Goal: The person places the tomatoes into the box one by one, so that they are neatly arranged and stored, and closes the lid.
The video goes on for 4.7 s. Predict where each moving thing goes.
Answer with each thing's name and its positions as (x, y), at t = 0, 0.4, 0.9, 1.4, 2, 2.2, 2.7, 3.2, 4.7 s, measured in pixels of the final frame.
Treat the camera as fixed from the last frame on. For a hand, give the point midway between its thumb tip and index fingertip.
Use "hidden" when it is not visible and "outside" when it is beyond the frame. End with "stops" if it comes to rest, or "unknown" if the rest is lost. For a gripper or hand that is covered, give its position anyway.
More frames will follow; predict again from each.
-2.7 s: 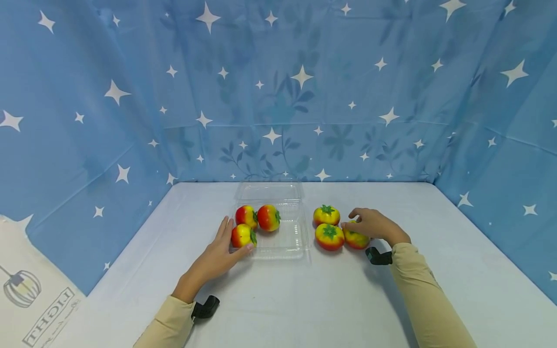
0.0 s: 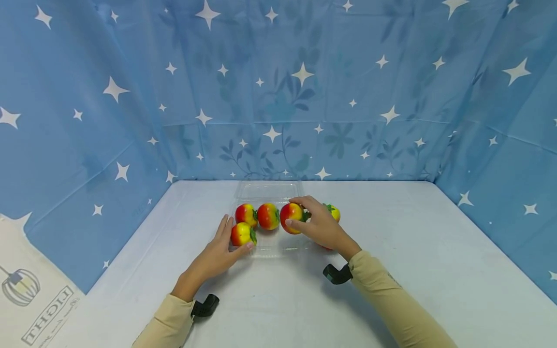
red and yellow tomato: (293, 218) (279, 226) (271, 233) stops
right hand: (292, 212) (276, 221) (269, 229) (267, 233) (269, 232) (268, 232) (269, 230) (275, 224) (313, 197)

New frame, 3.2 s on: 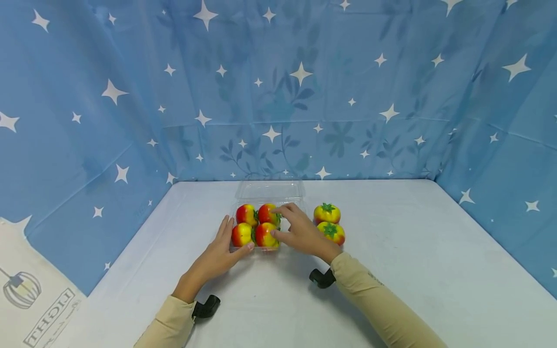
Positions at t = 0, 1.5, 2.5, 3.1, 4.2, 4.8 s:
red and yellow tomato: (327, 215) (327, 215) (326, 214) (328, 213) (335, 204) (323, 197)
right hand: (275, 224) (312, 197) (329, 206) (331, 211) (338, 201) (329, 194)

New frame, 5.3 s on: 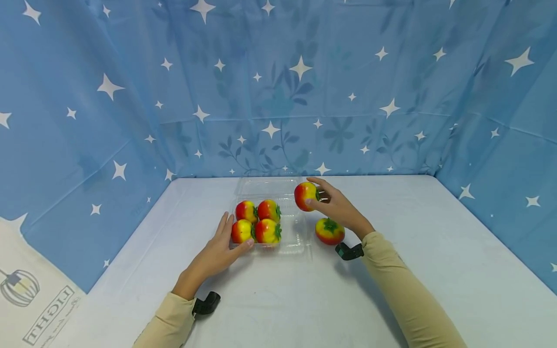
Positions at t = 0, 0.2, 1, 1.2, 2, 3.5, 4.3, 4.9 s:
red and yellow tomato: (307, 196) (303, 198) (290, 210) stops
right hand: (310, 192) (305, 194) (293, 209) (292, 211) (294, 212) (303, 198) (316, 203) (319, 220)

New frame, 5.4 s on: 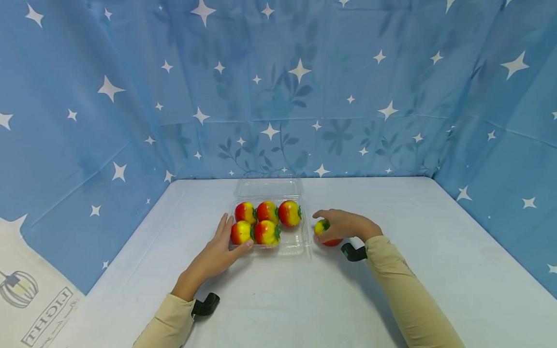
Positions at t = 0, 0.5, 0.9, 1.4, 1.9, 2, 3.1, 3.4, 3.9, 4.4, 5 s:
red and yellow tomato: (328, 232) (328, 231) (329, 229) (330, 227) (328, 219) (328, 217) (318, 207) (314, 207) (299, 211) (293, 223) (293, 228)
right hand: (319, 231) (322, 233) (323, 229) (323, 227) (323, 218) (323, 216) (319, 203) (317, 202) (303, 208) (296, 220) (295, 226)

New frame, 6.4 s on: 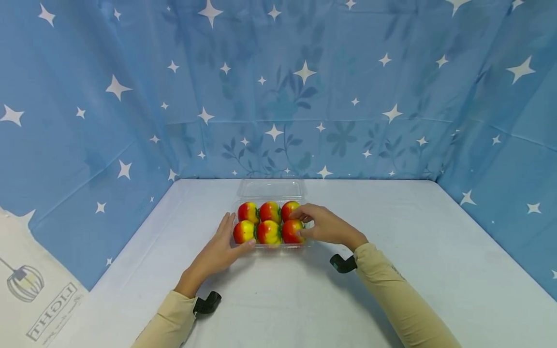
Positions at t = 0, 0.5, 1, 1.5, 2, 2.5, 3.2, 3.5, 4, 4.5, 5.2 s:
clear plastic box lid: (272, 187) (272, 187) (272, 187) (274, 184) (273, 173) (272, 168) (269, 200) (269, 211) (268, 220) stops
left hand: (246, 227) (226, 204) (234, 201) (236, 202) (235, 201) (238, 200) (238, 206) (236, 209) (234, 213) (229, 235) (230, 242)
right hand: (298, 226) (312, 201) (313, 200) (311, 202) (313, 201) (313, 201) (312, 205) (314, 203) (312, 207) stops

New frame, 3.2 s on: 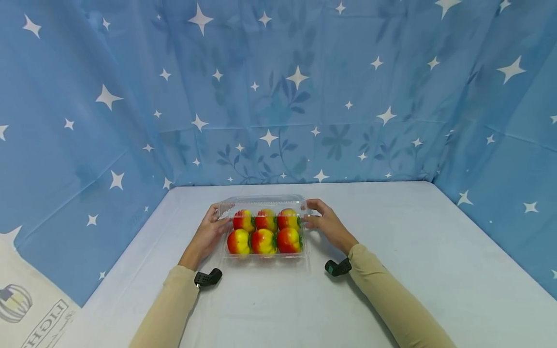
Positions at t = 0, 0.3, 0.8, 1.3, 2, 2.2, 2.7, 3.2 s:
clear plastic box lid: (264, 206) (265, 216) (264, 226) stops
left hand: (233, 212) (231, 216) (229, 220) (224, 242) (225, 250) stops
right hand: (308, 210) (309, 208) (308, 212) (308, 212) (307, 213) (307, 214) (308, 226) (311, 243)

